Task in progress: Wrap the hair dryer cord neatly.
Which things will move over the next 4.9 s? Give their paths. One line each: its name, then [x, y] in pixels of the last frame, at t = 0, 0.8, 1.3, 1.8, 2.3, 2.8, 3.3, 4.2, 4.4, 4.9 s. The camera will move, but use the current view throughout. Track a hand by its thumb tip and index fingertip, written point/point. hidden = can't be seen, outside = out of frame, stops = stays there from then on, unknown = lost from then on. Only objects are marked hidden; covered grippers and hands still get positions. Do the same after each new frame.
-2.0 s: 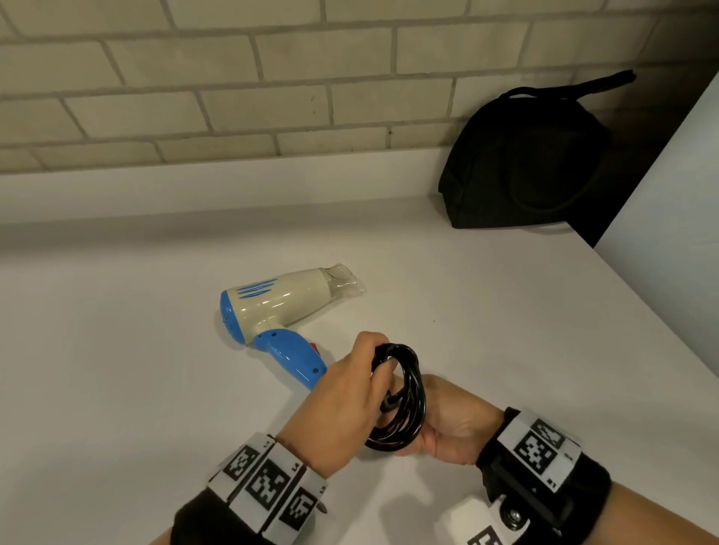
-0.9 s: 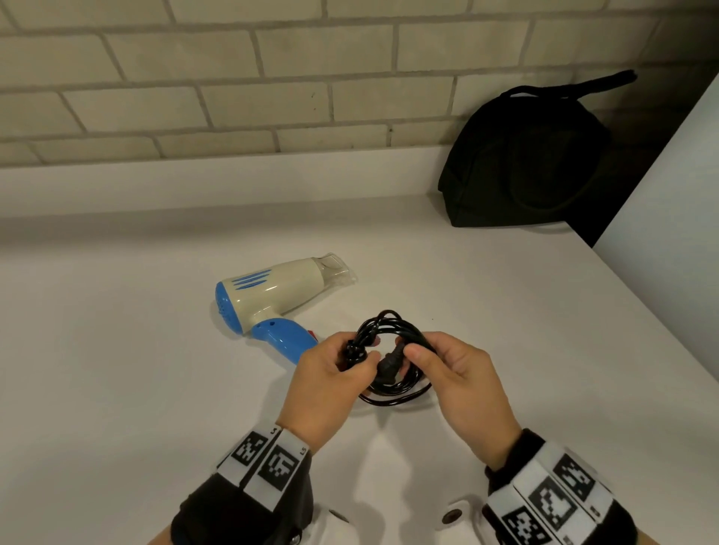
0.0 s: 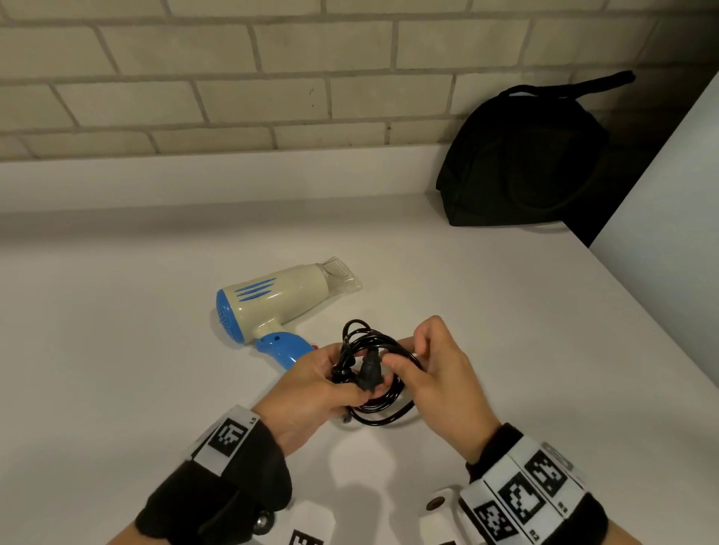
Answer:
black power cord with plug: [376, 374] [378, 363] [387, 381] [394, 400] [388, 401] [383, 389] [401, 443] [385, 407] [379, 400] [377, 387]
left hand: [375, 401]/[383, 361] [380, 388]/[385, 338] [390, 362]/[398, 318] [397, 358]/[397, 343] [387, 356]/[398, 348] [385, 372]/[386, 348] [408, 400]/[392, 393] [411, 373]/[406, 347] [382, 351]/[378, 335] [388, 367]/[386, 344]
right hand: [389, 351]/[415, 351] [366, 374]/[359, 381] [396, 397]/[397, 399] [417, 437]/[430, 446] [426, 406]/[441, 418] [437, 350]/[432, 360] [392, 394]/[408, 396] [397, 339]/[359, 386] [363, 399]/[365, 395] [381, 387]/[378, 380]

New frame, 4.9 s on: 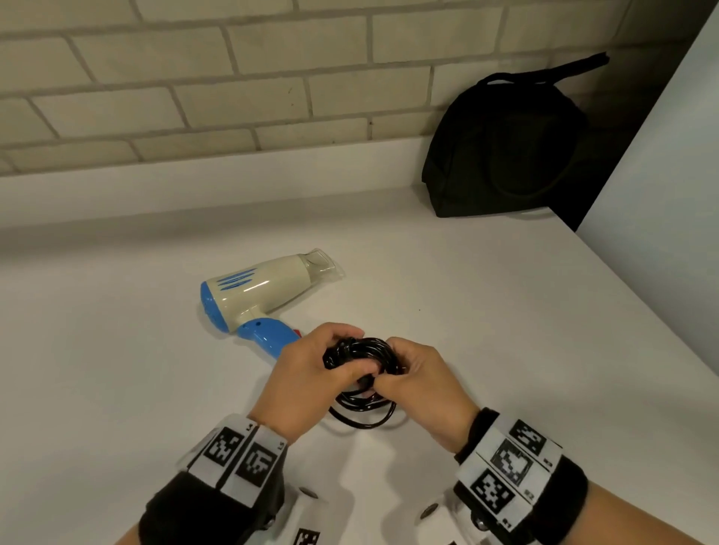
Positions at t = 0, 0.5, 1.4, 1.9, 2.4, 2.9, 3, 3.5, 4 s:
black power cord with plug: [364, 380] [358, 375] [353, 393] [365, 392] [378, 385] [387, 377] [382, 389] [372, 388] [367, 368]
left hand: [375, 359]/[370, 337] [354, 338]/[351, 344] [361, 336]/[369, 373] [385, 372]/[375, 334] [385, 352]/[379, 360] [406, 367]/[404, 323] [397, 373]/[406, 348] [368, 345]/[364, 398] [371, 363]/[347, 374]
right hand: [370, 379]/[366, 373] [366, 375]/[370, 375] [362, 395]/[346, 365] [379, 341]/[373, 335] [405, 310]/[389, 317] [427, 294]/[402, 321] [421, 309]/[393, 337] [415, 317]/[383, 347] [422, 299]/[392, 322]

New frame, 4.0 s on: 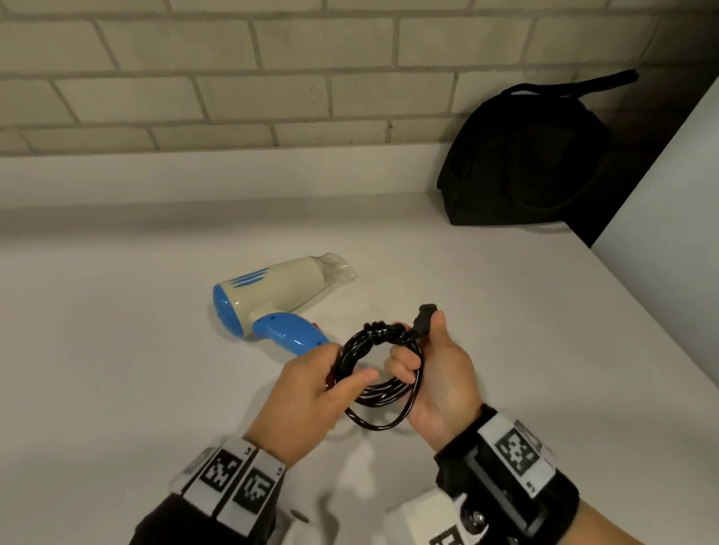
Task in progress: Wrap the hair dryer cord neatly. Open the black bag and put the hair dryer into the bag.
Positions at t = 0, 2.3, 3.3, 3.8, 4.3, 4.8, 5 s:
black power cord with plug: [379, 374] hidden hidden hidden hidden [321, 420] [321, 420]
black zippered bag with handles: [522, 158] hidden [465, 320] [492, 306] [477, 318] [494, 308] [509, 299]

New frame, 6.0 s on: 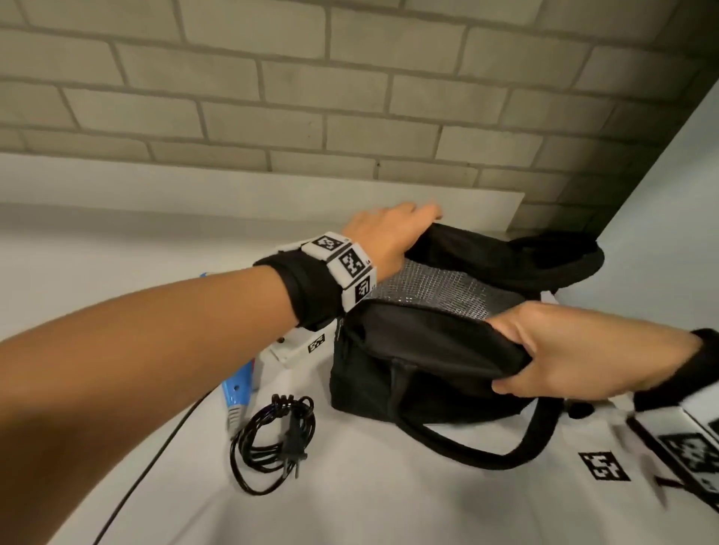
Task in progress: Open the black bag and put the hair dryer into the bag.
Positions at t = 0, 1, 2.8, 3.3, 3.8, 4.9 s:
cream and blue hair dryer: [237, 384] [237, 384] [215, 94] hidden hidden [388, 292]
black power cord with plug: [273, 440] [273, 432] [178, 307] hidden hidden [436, 286]
black zippered bag with handles: [438, 337] [436, 312] [436, 312] [436, 312] hidden [404, 328]
left hand: [399, 237]/[439, 206] [287, 415]/[288, 395] unknown
right hand: [482, 385]/[500, 373] [369, 456]/[348, 381] [136, 270]/[168, 224] unknown

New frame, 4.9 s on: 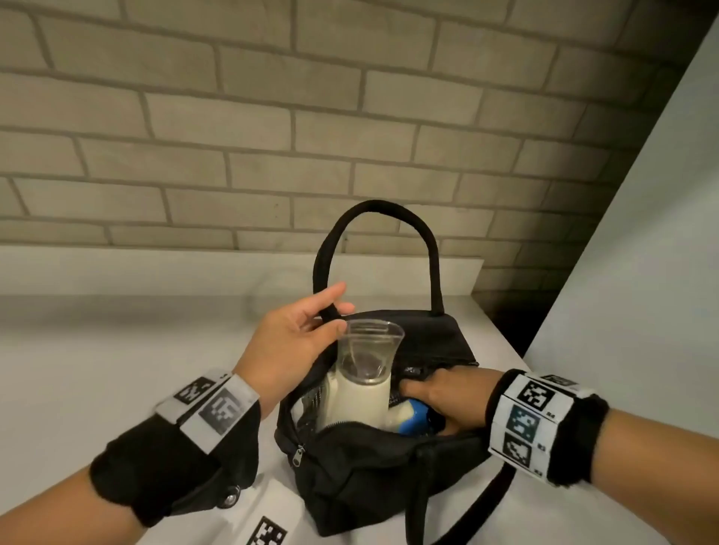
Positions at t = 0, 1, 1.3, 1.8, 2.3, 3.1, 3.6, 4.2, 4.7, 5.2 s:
cream and blue hair dryer: [363, 396] [381, 365] [381, 365] [381, 365] [391, 371] [379, 363] hidden hidden hidden hidden
black zippered bag with handles: [382, 438] [409, 419] [416, 419] [406, 410] [402, 413] [411, 420] [409, 445] [397, 447] [393, 452] [397, 476]
left hand: [348, 319]/[350, 272] [381, 418]/[360, 390] [367, 413]/[375, 384] [355, 408]/[352, 401] [347, 418]/[348, 420] [377, 425]/[362, 380] [291, 427]/[293, 357] [273, 444]/[282, 462] [260, 418]/[252, 433] [356, 357]/[344, 387]
right hand: [424, 437]/[393, 392] [519, 448]/[498, 423] [472, 380]/[469, 339] [436, 338]/[435, 311] [417, 312]/[439, 319] [499, 415]/[503, 443] [526, 410]/[497, 407] [529, 440]/[481, 406] [541, 447]/[501, 431] [362, 394]/[350, 366]

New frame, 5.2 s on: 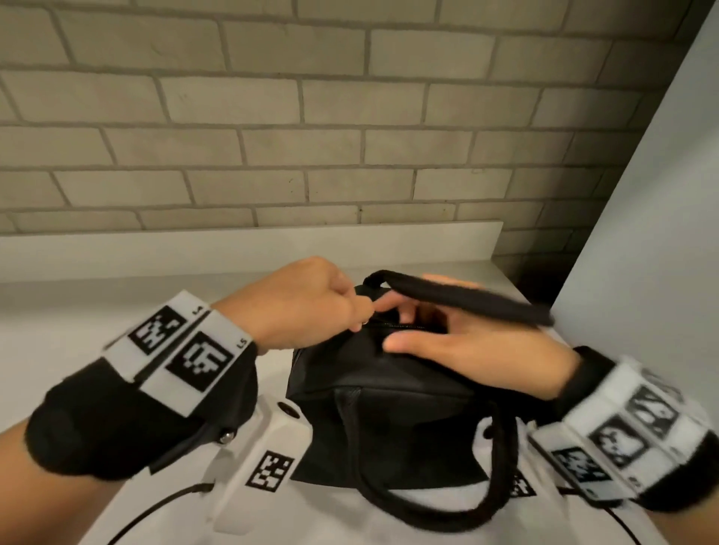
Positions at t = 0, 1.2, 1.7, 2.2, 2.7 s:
black zippered bag with handles: [404, 393] [395, 407] [410, 397] [409, 391] [406, 387]
left hand: [368, 305]/[358, 330] [372, 365]/[369, 350] [357, 351]/[347, 348] [361, 345]/[345, 338] [306, 330]/[306, 304]
right hand: [375, 336]/[363, 311] [357, 322]/[377, 334] [429, 311]/[446, 324] [538, 362]/[542, 371] [514, 395]/[507, 353]

